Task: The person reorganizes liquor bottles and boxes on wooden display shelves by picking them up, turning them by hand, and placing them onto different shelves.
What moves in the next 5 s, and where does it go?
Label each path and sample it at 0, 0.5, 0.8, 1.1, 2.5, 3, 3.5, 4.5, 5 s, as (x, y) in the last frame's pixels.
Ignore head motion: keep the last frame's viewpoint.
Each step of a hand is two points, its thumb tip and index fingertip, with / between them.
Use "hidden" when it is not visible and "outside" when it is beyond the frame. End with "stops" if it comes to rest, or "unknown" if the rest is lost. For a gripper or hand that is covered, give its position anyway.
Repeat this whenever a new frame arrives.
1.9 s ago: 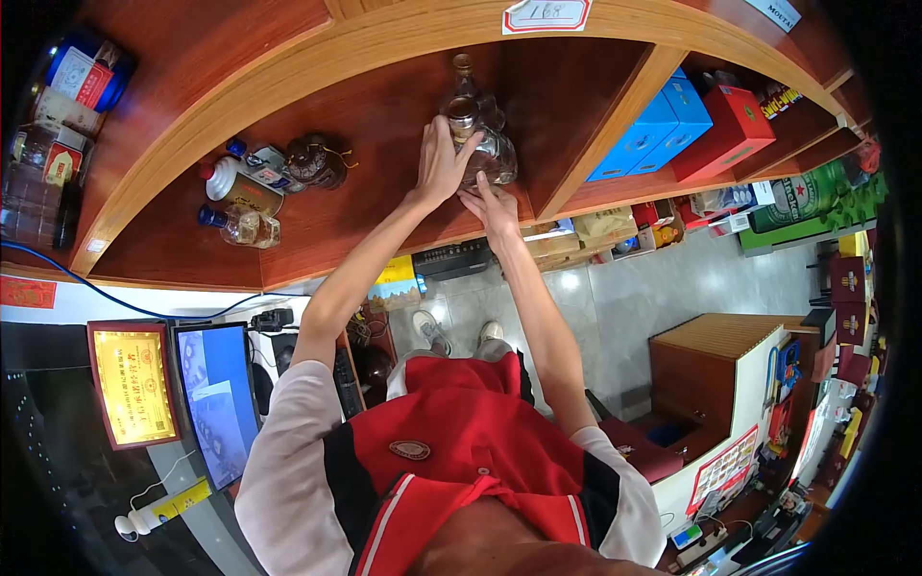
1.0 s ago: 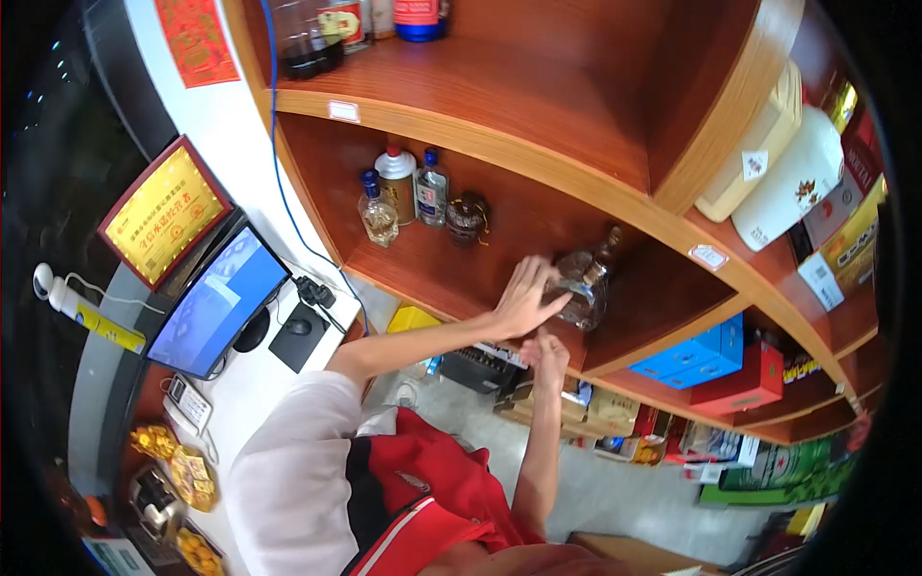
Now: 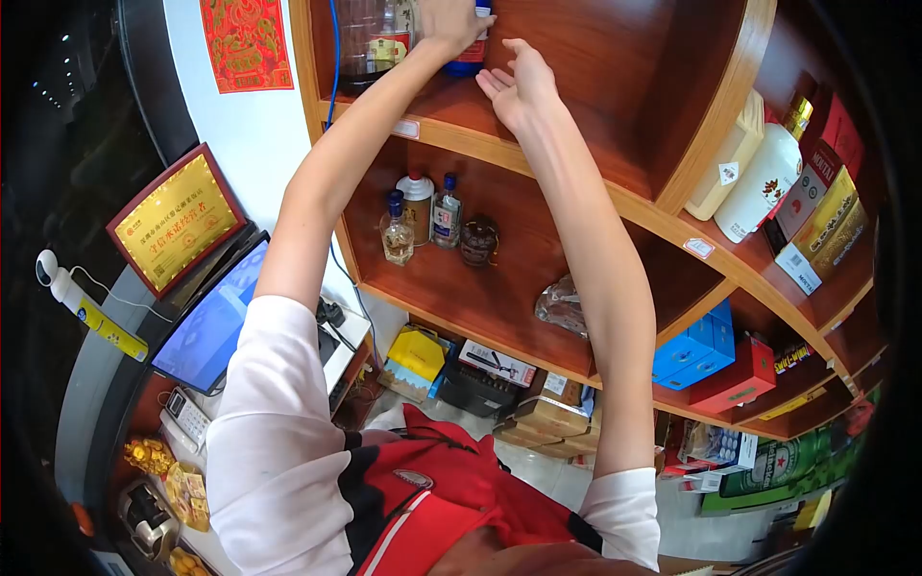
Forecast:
blue liquor bottle with gold cap: (467, 48) (486, 51) (508, 38) (529, 49) (527, 264) (554, 248) (554, 259) stops
clear plastic bottle with orange cap: (360, 43) (360, 43) (360, 43) (360, 43) (360, 43) (360, 43) (360, 43) (369, 29) (492, 114)
left hand: (486, 18)/outside (510, 21)/outside outside outside (542, 276)/(523, 251) (565, 266)/(548, 238) (571, 272)/(543, 226) (374, 111)/(353, 77) (366, 115)/(352, 82)
right hand: (502, 40)/(511, 59) (502, 43)/(523, 64) (518, 36)/(527, 57) (524, 51)/(557, 61) (511, 336)/(525, 327) (522, 355)/(531, 350) (513, 346)/(518, 341) (336, 38)/(401, 6) (478, 52)/(559, 13)

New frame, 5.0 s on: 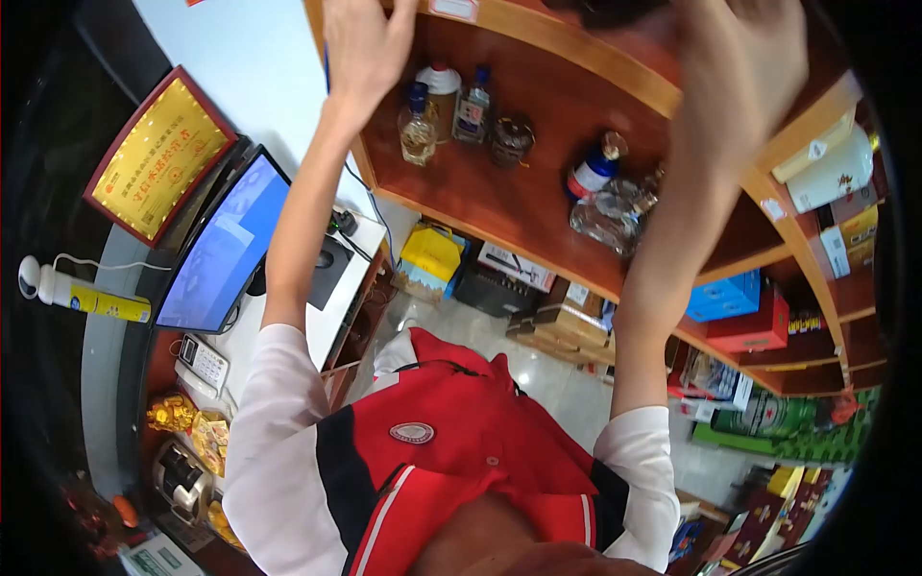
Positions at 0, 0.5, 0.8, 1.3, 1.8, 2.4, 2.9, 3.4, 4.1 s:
clear plastic bottle with orange cap: (612, 9) (662, 244) (640, 253) (655, 252) (642, 260) stops
clear glass bottle with red-yellow label and gold cap: outside outside outside outside outside outside (463, 87) (499, 210) (558, 151)
left hand: outside (514, 77)/(521, 58) (591, 262)/(602, 231) (613, 274)/(620, 242) (573, 30)/(572, 9) unknown

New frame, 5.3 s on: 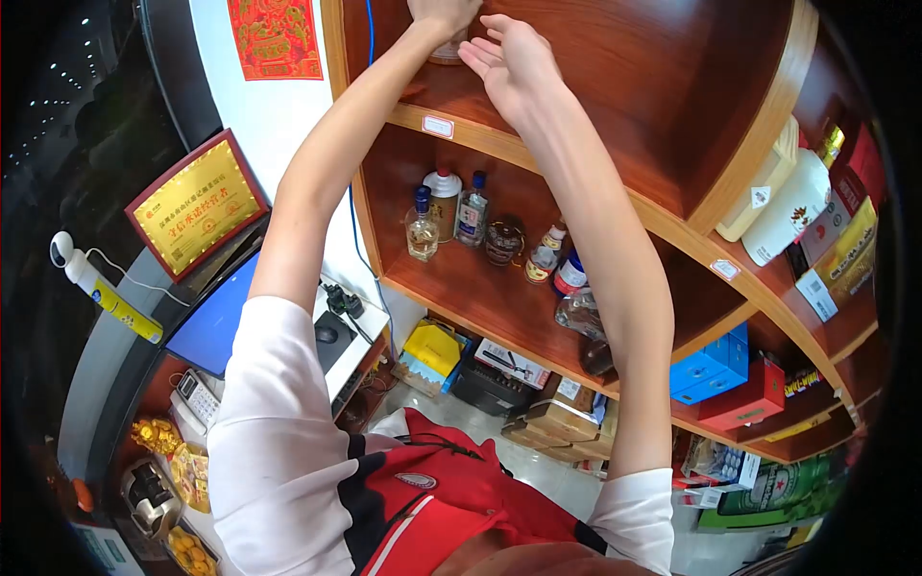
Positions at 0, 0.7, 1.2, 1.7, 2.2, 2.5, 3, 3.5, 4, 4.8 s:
amber liquor bottle with gold cap: (448, 43) (477, 36) (445, 53) (494, 315) (482, 304) (479, 283) (553, 280) (568, 273) (562, 284) (562, 284)
left hand: outside (493, 3)/outside (467, 46)/outside (479, 356)/(445, 272) (490, 318)/(469, 278) (490, 290)/(470, 259) (556, 291)/(544, 263) (571, 291)/(559, 257) (569, 339)/(563, 312) (656, 514)/(659, 508)
right hand: (487, 21)/(487, 27) (488, 30)/(506, 55) (474, 100)/(546, 79) (494, 344)/(565, 321) (489, 335)/(523, 313) (475, 312)/(507, 293) (528, 312)/(548, 305) (545, 314)/(557, 308) (557, 380)/(562, 392) (628, 532)/(617, 533)

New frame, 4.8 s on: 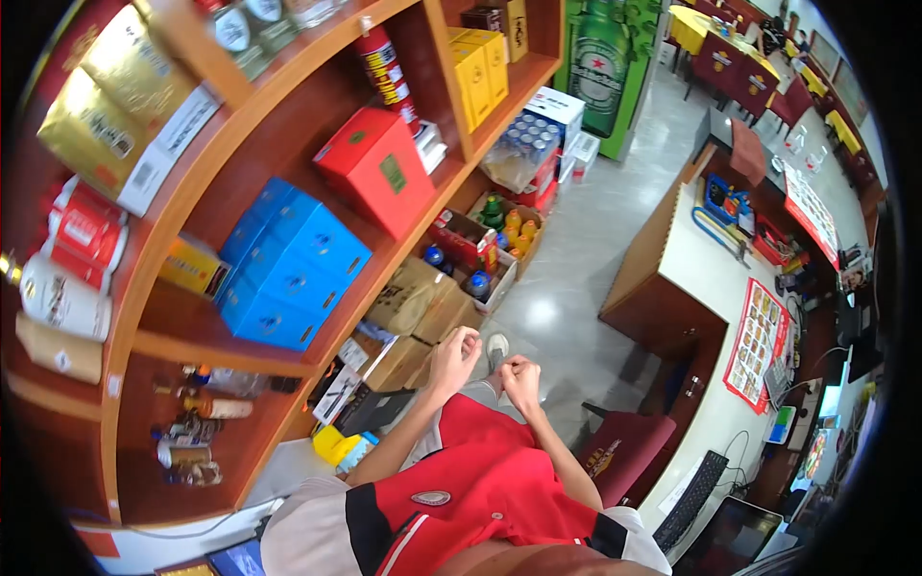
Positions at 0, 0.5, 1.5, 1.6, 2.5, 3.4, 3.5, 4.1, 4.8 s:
yellow and red liquor box: (494, 63) (494, 63) (498, 54) (503, 54) (529, 123) (353, 450) (283, 478) hidden (58, 445)
left hand: (480, 342)/(474, 335) (481, 241)/(490, 232) (521, 185)/(527, 178) (522, 166)/(527, 161) (538, 155)/(546, 131) (409, 521)/(386, 491) (377, 543)/(348, 566) unknown
right hand: (508, 363)/(503, 376) (548, 221)/(544, 236) (513, 63)/(493, 34) (520, 62)/(499, 32) (571, 93)/(529, 55) (437, 476)/(346, 436) (365, 509)/(286, 464) unknown

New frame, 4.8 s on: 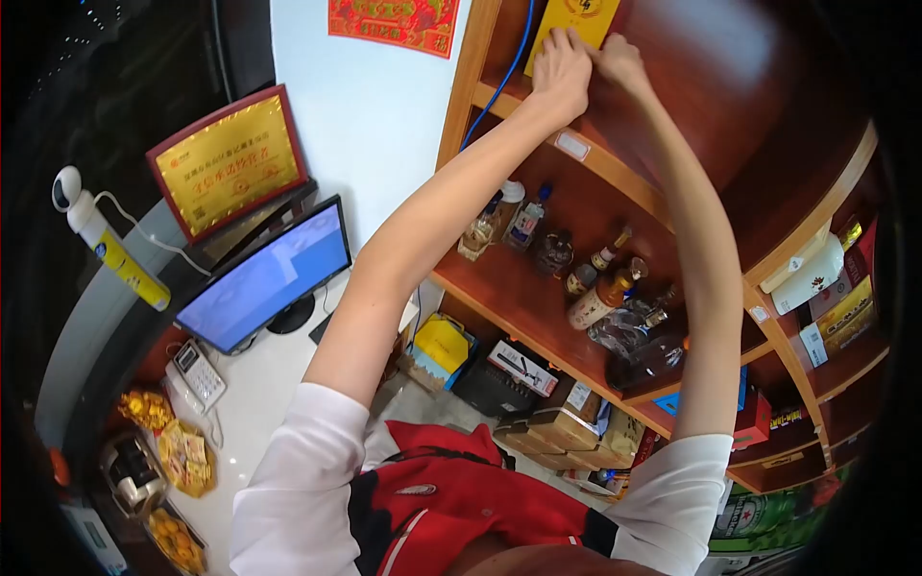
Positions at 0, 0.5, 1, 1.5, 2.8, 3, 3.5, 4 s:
yellow and red liquor box: hidden hidden hidden hidden (773, 448) (773, 450) (768, 478) (761, 492)
left hand: (575, 83)/(565, 29) (572, 92)/(559, 42) (656, 223)/(676, 200) (604, 487)/(607, 495) (676, 498)/(685, 499) (679, 512)/(687, 513) (753, 485)/(742, 480) (738, 501)/(743, 504)
right hand: (570, 44)/(604, 46) (570, 46)/(597, 59) (706, 436)/(702, 439) (615, 573)/(611, 571) (770, 455)/(786, 440) (770, 459)/(781, 446) (778, 488)/(781, 475) (773, 509)/(780, 486)

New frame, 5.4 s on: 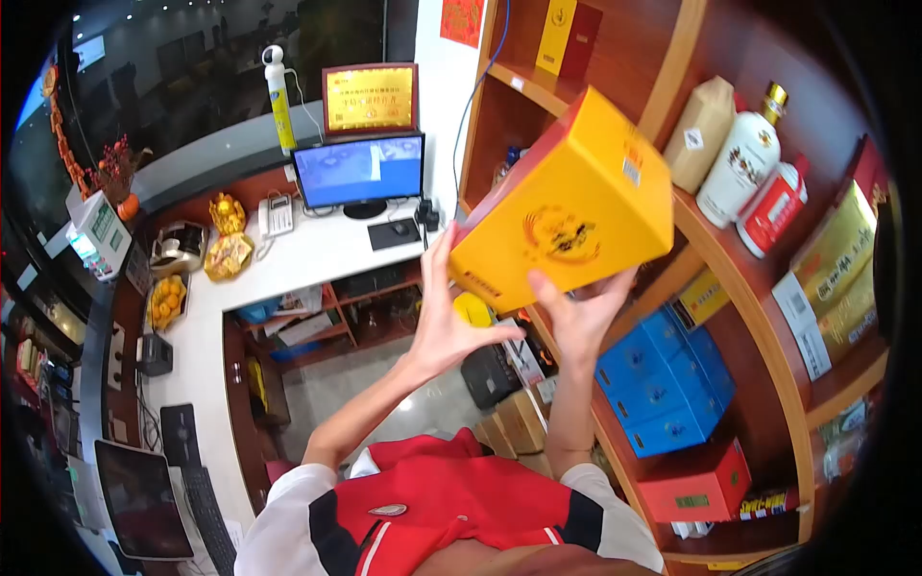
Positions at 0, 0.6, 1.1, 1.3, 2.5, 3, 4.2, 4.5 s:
yellow and red liquor box: (565, 209) (551, 25) (532, 26) (531, 24) (543, 35) (543, 35) hidden hidden
yellow and red liquor box: hidden hidden hidden hidden hidden hidden (725, 550) outside
left hand: (517, 327)/(446, 220) (548, 90)/(511, 41) (526, 67)/(522, 49) (527, 62)/(524, 48) (545, 339)/(563, 344) (550, 506)/(552, 519) outside outside/(660, 574)
right hand: (531, 272)/(613, 224) (537, 33)/(593, 23) (530, 33)/(575, 27) (530, 33)/(573, 27) (567, 449)/(567, 438) outside (715, 564)/(744, 549) outside

